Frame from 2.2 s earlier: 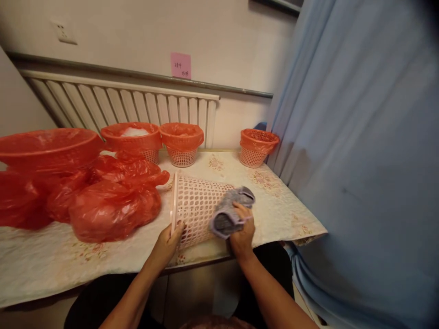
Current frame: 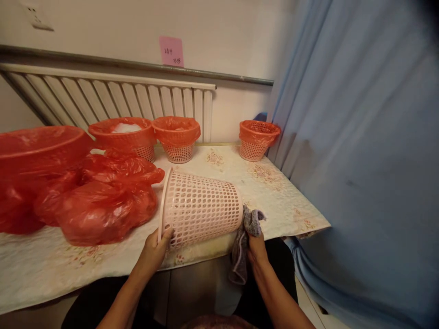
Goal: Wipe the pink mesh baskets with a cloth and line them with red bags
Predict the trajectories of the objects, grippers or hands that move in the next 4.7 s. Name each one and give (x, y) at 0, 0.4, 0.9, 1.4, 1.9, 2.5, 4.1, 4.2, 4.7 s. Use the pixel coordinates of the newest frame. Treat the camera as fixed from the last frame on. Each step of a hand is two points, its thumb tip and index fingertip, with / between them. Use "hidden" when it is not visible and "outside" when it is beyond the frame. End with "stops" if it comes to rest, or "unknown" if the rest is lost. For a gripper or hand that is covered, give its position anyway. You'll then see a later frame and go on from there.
pink mesh basket: (201, 207) (199, 206) (199, 206) (199, 207) (190, 213) (198, 201) (215, 202) (216, 206) (210, 213)
gray cloth with purple trim: hidden (244, 200) (244, 219) (245, 238) (194, 202) (214, 233) (207, 215) (210, 208) (244, 208)
left hand: (174, 227)/(173, 237) (175, 228)/(173, 239) (174, 228)/(173, 239) (173, 231)/(173, 241) (182, 234)/(185, 242) (199, 246)/(197, 234) (191, 236)/(196, 235) (191, 233)/(196, 220) (186, 241)/(187, 220)

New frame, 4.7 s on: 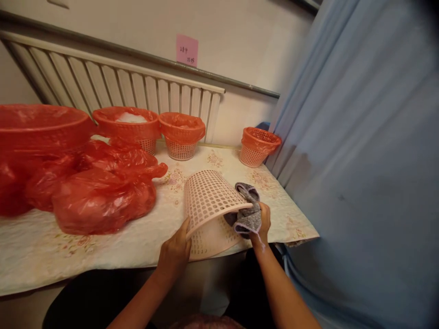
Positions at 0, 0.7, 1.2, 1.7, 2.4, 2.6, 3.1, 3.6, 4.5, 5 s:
pink mesh basket: (213, 212) (196, 216) (192, 212) (192, 214) (204, 211) (202, 210) (204, 208) (197, 209) (198, 209) (192, 209)
gray cloth with purple trim: (246, 211) (207, 202) (221, 207) (225, 235) (211, 199) (208, 200) (238, 216) (233, 202) stops
left hand: (186, 238)/(190, 217) (175, 221)/(176, 203) (171, 221)/(186, 202) (160, 226)/(172, 207) (186, 209)/(195, 194) (187, 208)/(199, 191) (177, 213)/(187, 194) (169, 213)/(174, 195) (170, 213)/(181, 194) (161, 219)/(160, 209)
right hand: (251, 212)/(254, 204) (212, 200)/(207, 198) (227, 206)/(226, 201) (227, 228)/(224, 221) (217, 197)/(212, 194) (214, 197)/(208, 194) (241, 209)/(245, 204) (231, 202)/(233, 196) unknown

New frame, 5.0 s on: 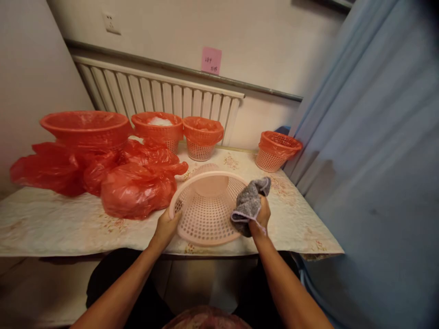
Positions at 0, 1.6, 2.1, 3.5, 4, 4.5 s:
pink mesh basket: (209, 205) (211, 203) (213, 205) (216, 207) (215, 206) (232, 222)
gray cloth with purple trim: (248, 204) (238, 232) (229, 190) hidden (251, 228) hidden
left hand: (182, 210)/(182, 202) (180, 209)/(184, 197) (191, 208)/(193, 193) (185, 214)/(182, 214) (179, 214)/(178, 213) (197, 234)/(194, 241)
right hand: (249, 203)/(251, 199) (239, 223)/(240, 221) (241, 196)/(237, 188) unknown

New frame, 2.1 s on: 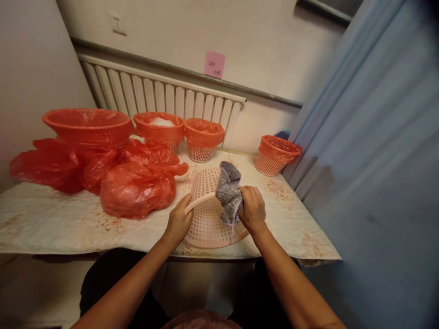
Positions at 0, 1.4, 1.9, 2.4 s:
pink mesh basket: (212, 207) (215, 208) (214, 208) (231, 224)
gray cloth with purple trim: (229, 192) hidden (250, 231) hidden
left hand: (190, 209)/(193, 194) (184, 215)/(181, 215) (178, 214)/(177, 213) (195, 235)/(192, 242)

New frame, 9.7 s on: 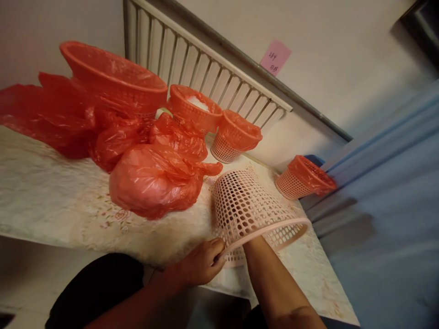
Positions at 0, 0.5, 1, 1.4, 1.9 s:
pink mesh basket: (252, 214) (254, 216) (255, 219) (274, 233) (275, 233)
gray cloth with purple trim: hidden hidden hidden (241, 243) (242, 253)
left hand: (221, 257)/(220, 261) (220, 255)/(218, 259) (226, 258)/(224, 261) (242, 265)/(235, 264) (244, 269)/(239, 273)

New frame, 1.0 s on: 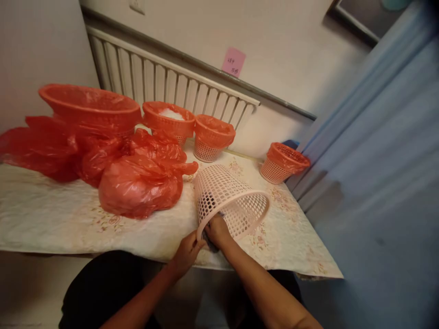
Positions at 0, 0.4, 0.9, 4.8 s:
pink mesh basket: (226, 203) (241, 210) (242, 210) (243, 220)
left hand: (203, 238)/(204, 241) (215, 239)/(210, 240) (216, 242)/(213, 246) (231, 243)/(222, 254)

